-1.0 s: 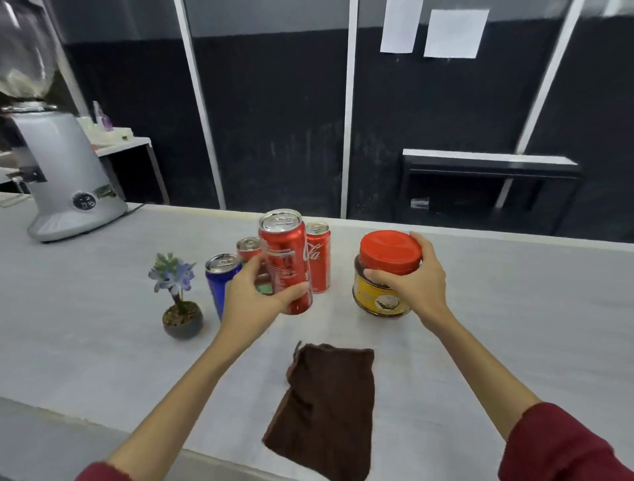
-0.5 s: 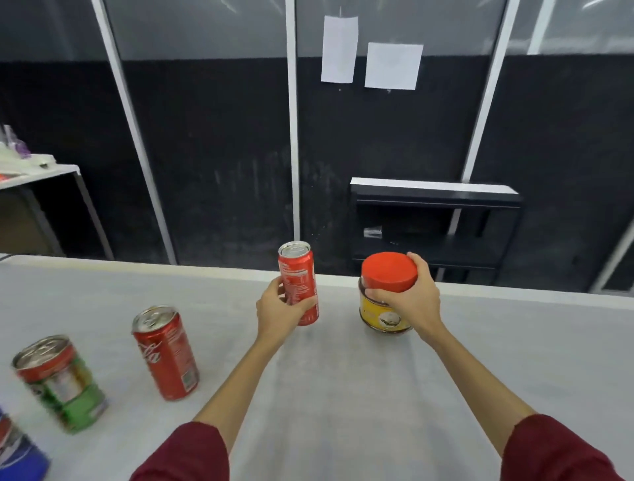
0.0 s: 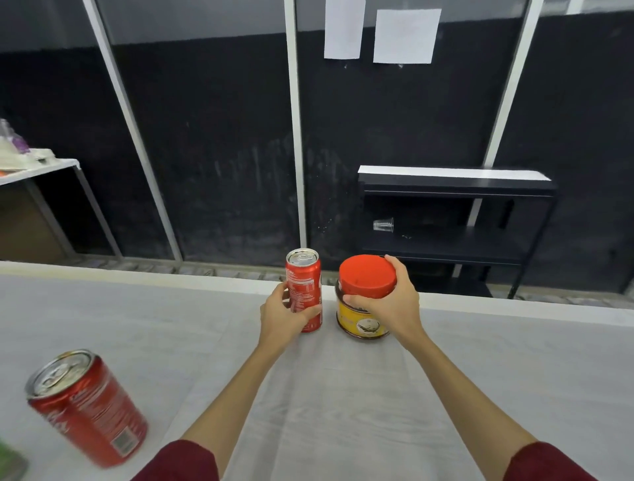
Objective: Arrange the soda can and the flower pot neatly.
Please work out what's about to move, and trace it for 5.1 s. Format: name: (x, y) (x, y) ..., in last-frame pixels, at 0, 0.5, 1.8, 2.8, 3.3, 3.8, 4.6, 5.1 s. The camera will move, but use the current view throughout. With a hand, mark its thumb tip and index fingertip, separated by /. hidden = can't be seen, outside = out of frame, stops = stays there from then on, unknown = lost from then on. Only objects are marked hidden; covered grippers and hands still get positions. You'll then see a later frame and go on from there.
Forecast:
green can with red rim: (9, 464) (9, 464) (123, 381) (463, 317) (461, 306) stops
red Coca-Cola can: (88, 409) (88, 409) (236, 365) (533, 315) (517, 303) (502, 311) stops
blue Pepsi can: outside outside outside outside outside outside outside (44, 466)
left hand: (323, 305)/(295, 282) (297, 302)/(263, 265) (91, 383)/(114, 342) (503, 301)/(491, 281) (497, 298)/(481, 250) outside outside outside
right hand: (345, 295)/(385, 253) (340, 274)/(399, 232) (179, 364)/(210, 330) (539, 296)/(551, 282) (523, 289)/(551, 257) (217, 354)/(242, 307) outside outside/(45, 411)

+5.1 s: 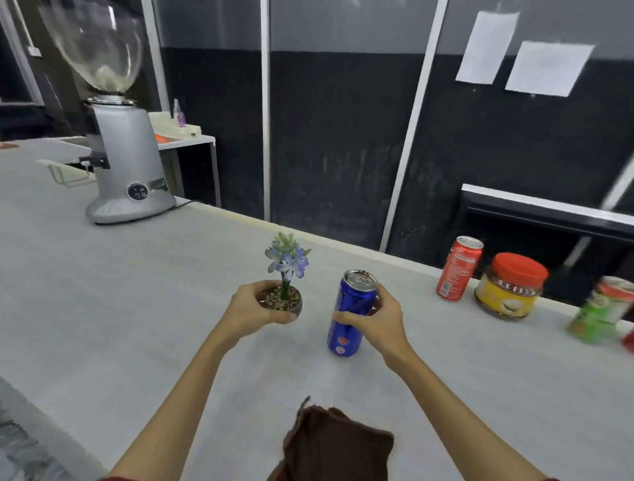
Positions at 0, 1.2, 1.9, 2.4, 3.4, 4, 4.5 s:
blue Pepsi can: (352, 313) outside outside outside hidden hidden hidden
small pot with blue flowers: (284, 282) outside outside outside hidden hidden hidden
dark brown cloth: (335, 448) (335, 448) (335, 448) (335, 448) outside outside outside
left hand: (295, 321)/(287, 290) outside outside outside outside/(277, 441) outside outside
right hand: (333, 312)/(358, 284) outside outside outside outside/(297, 446) outside outside

